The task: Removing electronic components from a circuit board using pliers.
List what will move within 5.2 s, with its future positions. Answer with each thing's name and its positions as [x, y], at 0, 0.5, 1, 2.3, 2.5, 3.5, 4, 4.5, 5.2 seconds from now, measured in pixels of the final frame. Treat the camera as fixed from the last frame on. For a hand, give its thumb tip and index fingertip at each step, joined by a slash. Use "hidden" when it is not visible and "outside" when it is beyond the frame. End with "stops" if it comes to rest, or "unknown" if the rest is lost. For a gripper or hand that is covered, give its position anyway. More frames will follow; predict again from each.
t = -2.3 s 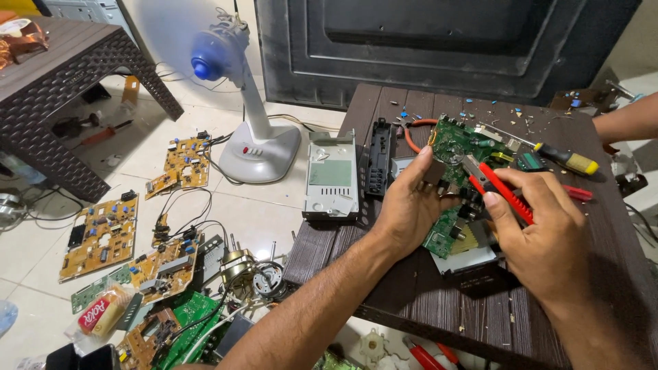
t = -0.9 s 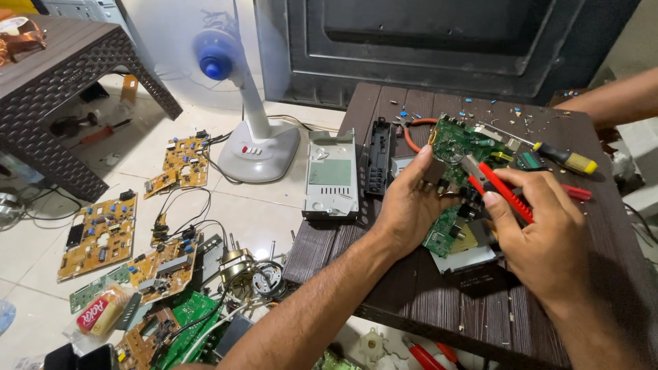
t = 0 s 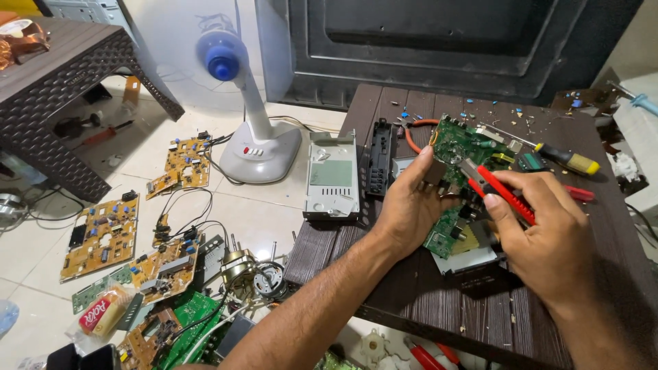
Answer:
green circuit board with ports: [467, 160] [467, 160] [462, 159] [456, 150] [451, 149] [475, 138] [473, 165] [459, 148] [462, 151]
red utility knife: [498, 190] [496, 190] [506, 187] [523, 191] [500, 197] [539, 188] [543, 183] [505, 197] [501, 197]
left hand: [426, 152]/[456, 153] [426, 152]/[455, 151] [420, 151]/[445, 151] [411, 155]/[427, 157] [414, 143]/[439, 142] [413, 144]/[479, 130] [440, 147]/[496, 139] [423, 144]/[448, 135] [429, 149]/[450, 146]
right hand: [493, 200]/[500, 176] [491, 201]/[499, 176] [503, 194]/[513, 172] [521, 192]/[532, 161] [495, 206]/[502, 174] [548, 185]/[548, 155] [546, 186]/[559, 151] [498, 206]/[507, 177] [498, 206]/[505, 184]

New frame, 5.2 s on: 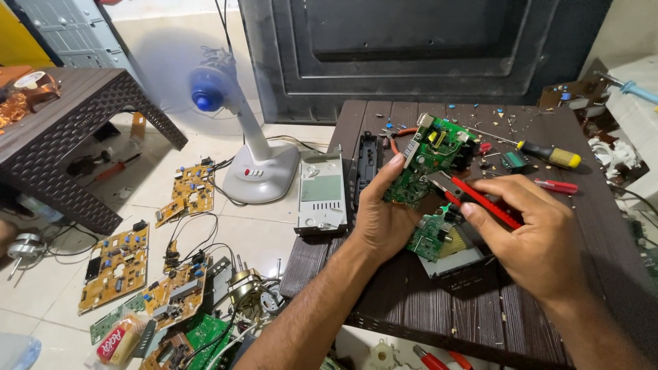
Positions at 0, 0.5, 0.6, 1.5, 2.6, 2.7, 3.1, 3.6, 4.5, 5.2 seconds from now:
right hand: [471, 209]/[476, 188] [470, 209]/[473, 188] [472, 209]/[478, 184] [472, 214]/[478, 197] [471, 214]/[472, 197] [472, 215]/[473, 198] [471, 214]/[476, 193] [469, 217]/[473, 199] [466, 219]/[468, 200] [467, 219]/[467, 199]

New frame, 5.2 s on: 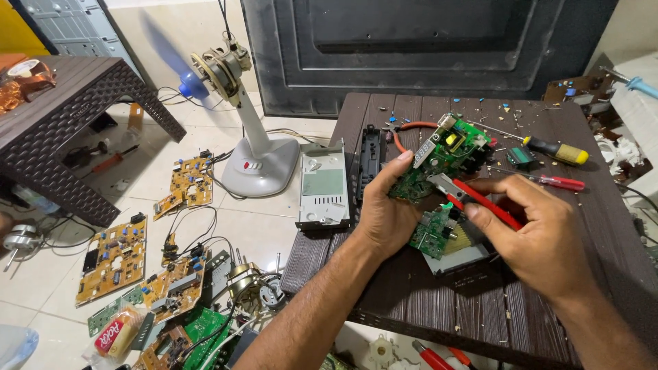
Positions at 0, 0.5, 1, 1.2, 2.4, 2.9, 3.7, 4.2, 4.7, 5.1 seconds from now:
green circuit board with ports: [440, 158] [441, 157] [430, 154] [435, 156] [438, 157] [439, 157] [433, 156] [432, 156] [431, 176] [442, 183]
red utility knife: [475, 201] [474, 200] [472, 200] [473, 201] [475, 199] [476, 198] [476, 197] [478, 198] [511, 188] [532, 199]
left hand: [405, 159]/[425, 162] [405, 158]/[432, 159] [398, 156]/[418, 152] [402, 158]/[423, 157] [403, 158]/[425, 159] [404, 156]/[424, 161] [396, 154]/[418, 153] [391, 150]/[425, 147] [368, 146]/[432, 145] [369, 145]/[440, 148]
right hand: [473, 214]/[474, 194] [471, 212]/[473, 191] [469, 212]/[472, 192] [470, 212]/[470, 193] [473, 209]/[477, 193] [473, 209]/[480, 197] [473, 207]/[481, 190] [473, 206]/[481, 180] [489, 196]/[512, 166] [502, 192]/[508, 178]

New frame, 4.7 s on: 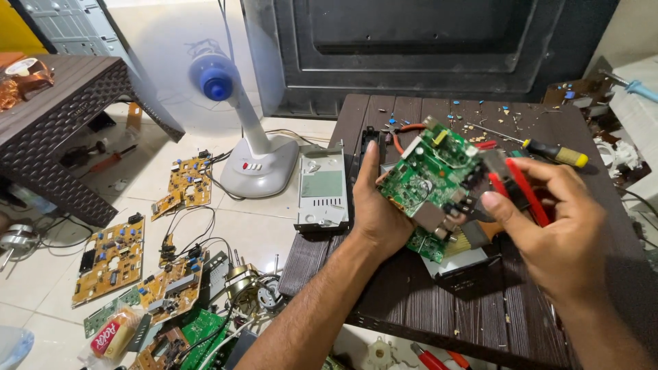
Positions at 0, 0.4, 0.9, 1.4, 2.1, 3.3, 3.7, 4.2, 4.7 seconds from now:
green circuit board with ports: [432, 179] [442, 186] [448, 164] [442, 181] [446, 189] [453, 196] stops
red utility knife: [512, 191] [533, 202] [536, 194] [490, 194] [490, 202] [491, 201] [497, 199] [493, 204] [492, 203]
left hand: [368, 148]/[433, 147] [369, 147]/[440, 150] [403, 152]/[440, 142] [390, 152]/[398, 150] [400, 150]/[434, 164] [408, 161]/[417, 164] stops
right hand: [489, 199]/[513, 170] [503, 195]/[508, 181] [506, 190]/[511, 180] [481, 197]/[493, 178] [486, 203]/[494, 197] [495, 198]/[505, 186] [503, 190]/[509, 184] [499, 197]/[504, 192] [497, 195]/[502, 192]

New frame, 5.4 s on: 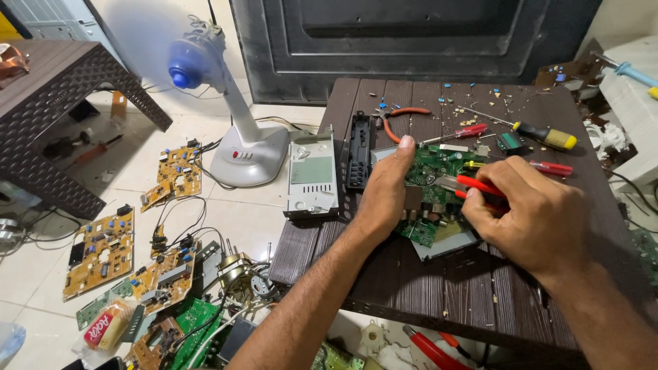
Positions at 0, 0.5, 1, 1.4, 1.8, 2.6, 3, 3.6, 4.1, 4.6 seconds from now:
left hand: [401, 143]/[417, 178] [400, 142]/[420, 175] [400, 143]/[406, 145] [400, 142]/[405, 147] [400, 143]/[408, 148] [400, 143]/[405, 148] [400, 142]/[409, 143] [399, 142]/[405, 144] [399, 142]/[407, 145] [398, 142]/[422, 169]
right hand: [485, 180]/[488, 175] [482, 181]/[486, 176] [481, 181]/[484, 176] [482, 181]/[486, 175] [482, 179]/[486, 174] [478, 181]/[483, 179] [480, 179]/[484, 175] [476, 181]/[482, 175] [475, 183]/[479, 177] [472, 185]/[477, 179]

